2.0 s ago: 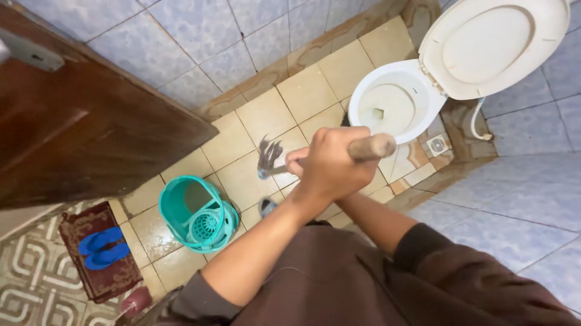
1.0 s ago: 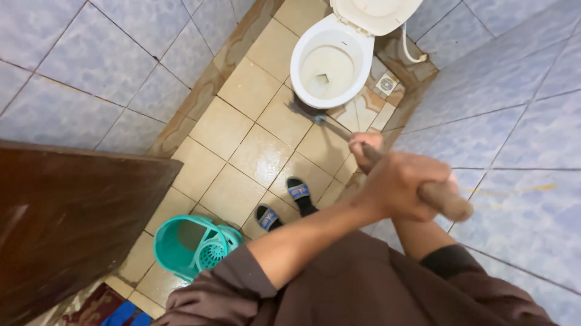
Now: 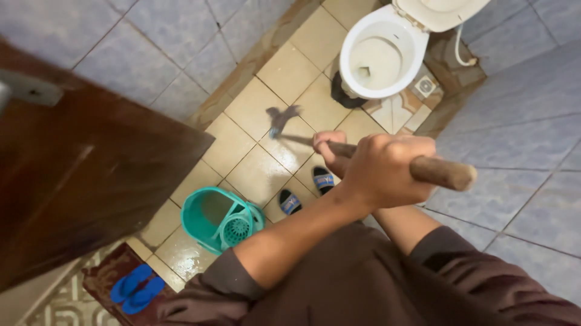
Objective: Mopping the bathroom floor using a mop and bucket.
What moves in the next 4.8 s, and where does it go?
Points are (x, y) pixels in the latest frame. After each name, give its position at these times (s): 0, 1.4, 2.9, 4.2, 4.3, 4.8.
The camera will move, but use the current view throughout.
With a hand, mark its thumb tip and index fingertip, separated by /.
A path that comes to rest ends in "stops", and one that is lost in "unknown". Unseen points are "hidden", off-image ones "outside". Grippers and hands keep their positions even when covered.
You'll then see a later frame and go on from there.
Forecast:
wooden-handled mop: (427, 170) (343, 162) (477, 31) (181, 269) (177, 266) (141, 200)
left hand: (432, 168)/(422, 168) (368, 154)/(347, 168) outside (158, 277)/(175, 297) (145, 282)/(172, 295) (84, 194)/(123, 209)
right hand: (318, 151)/(323, 149) (309, 139)/(313, 148) (276, 199)/(280, 175) (156, 235)/(183, 248) (152, 228)/(177, 232) (117, 185)/(148, 195)

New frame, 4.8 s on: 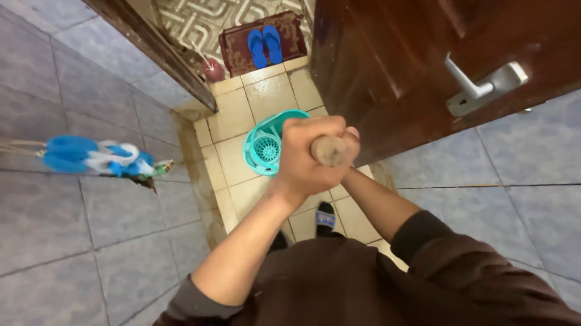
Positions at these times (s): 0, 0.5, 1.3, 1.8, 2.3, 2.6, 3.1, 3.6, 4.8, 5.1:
wooden-handled mop: (328, 150) (339, 139) (341, 192) (401, 258) (551, 304) outside outside (434, 268) (377, 281) (380, 285)
left hand: (352, 132)/(326, 150) (362, 138)/(345, 150) (350, 227)/(345, 221) (438, 301)/(425, 300) outside outside outside outside (423, 316)/(399, 321) outside
right hand: (350, 130)/(330, 143) (354, 136)/(341, 144) (297, 179)/(297, 178) (318, 210)/(318, 199) (360, 211)/(359, 199) (383, 254)/(387, 251) (341, 260)/(355, 261) (310, 248)/(322, 250) (366, 225)/(353, 248) (339, 245)/(316, 243)

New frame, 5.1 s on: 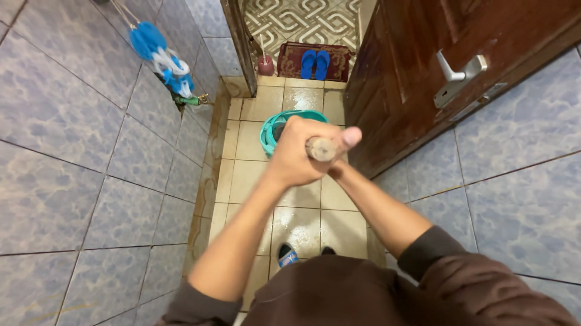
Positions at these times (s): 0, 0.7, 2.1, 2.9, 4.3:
wooden-handled mop: (320, 149) (304, 148) (335, 129) (308, 132) (304, 146)
left hand: (355, 138)/(331, 156) (321, 114)/(302, 152) (357, 153)/(348, 107) (344, 125)/(341, 137) (349, 141)/(345, 135)
right hand: (303, 131)/(287, 135) (325, 127)/(316, 147) (356, 111)/(321, 115) (362, 139)/(355, 156) (328, 175)/(373, 164)

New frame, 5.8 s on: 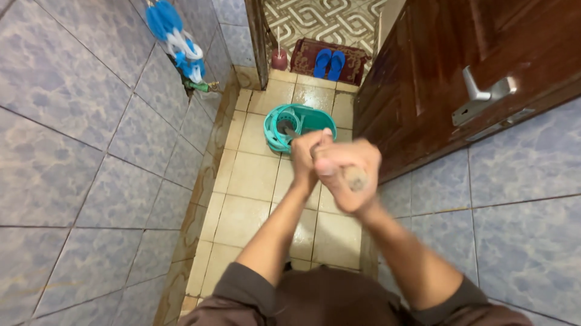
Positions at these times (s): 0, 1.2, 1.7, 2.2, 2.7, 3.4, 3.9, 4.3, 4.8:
wooden-handled mop: (352, 177) (331, 134) (360, 168) (384, 164) (361, 165) (356, 131) (356, 132) (352, 128) (373, 154)
left hand: (332, 135)/(328, 145) (346, 118)/(344, 134) (414, 163)/(403, 171) (426, 142)/(400, 164) (405, 162)/(373, 172) (390, 114)/(372, 140) (378, 104)/(361, 130) (383, 113)/(375, 127) (404, 185)/(355, 166)
right hand: (336, 152)/(345, 174) (363, 155)/(363, 124) (354, 128)/(317, 129) (334, 156)/(334, 149) (388, 149)/(369, 161) (323, 132)/(322, 128) (316, 126)/(317, 129) (309, 127)/(312, 124) (365, 123)/(358, 144)

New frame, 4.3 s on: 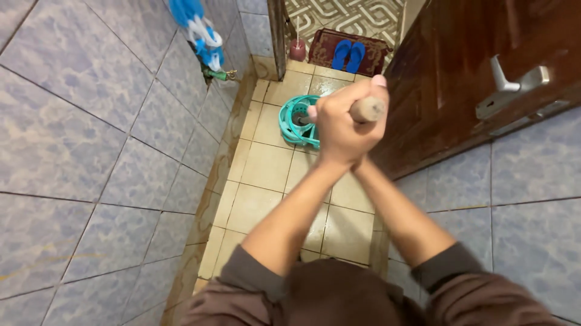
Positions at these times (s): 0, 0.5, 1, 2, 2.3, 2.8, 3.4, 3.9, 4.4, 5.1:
wooden-handled mop: (364, 110) (384, 138) (362, 140) (371, 121) (361, 122) (377, 126) (379, 125) (365, 114) (372, 117) (364, 114)
left hand: (396, 91)/(387, 108) (413, 166)/(364, 147) (395, 119)/(388, 143) (411, 117)/(383, 135) (377, 89)/(362, 115) (411, 119)/(376, 131) (407, 117)/(383, 130) (387, 89)/(376, 121) (413, 155)/(356, 148) (391, 109)/(375, 122)
right hand: (321, 111)/(324, 108) (378, 107)/(370, 129) (303, 132)/(321, 144) (347, 101)/(332, 111) (340, 104)/(332, 111) (344, 114)/(333, 119) (340, 117)/(334, 120) (332, 110)/(327, 113) (367, 91)/(355, 117) (333, 100)/(320, 109)

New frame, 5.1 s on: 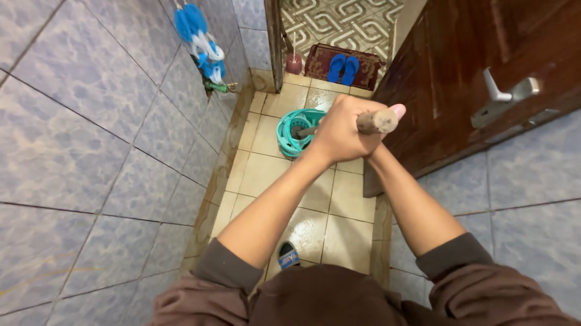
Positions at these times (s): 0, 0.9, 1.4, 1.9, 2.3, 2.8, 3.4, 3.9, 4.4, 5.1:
wooden-handled mop: (372, 122) (506, 266) (377, 189) (308, 163) (226, 150) (270, 102) (258, 96) (197, 228) (254, 170) (364, 116)
left hand: (401, 117)/(386, 130) (578, 308)/(552, 304) (400, 218)/(381, 213) (314, 168)/(297, 169) (224, 153)/(214, 147) (259, 69)/(259, 89) (250, 60)/(251, 77) (155, 188)/(171, 213) (248, 176)/(232, 163) (370, 115)/(359, 101)
right hand: (340, 110)/(327, 118) (320, 184)/(333, 186) (272, 193)/(278, 198) (230, 187)/(234, 185) (173, 232)/(176, 228) (238, 133)/(238, 138) (243, 82)/(243, 87) (188, 225)/(201, 229) (225, 239)/(224, 238) (309, 142)/(307, 149)

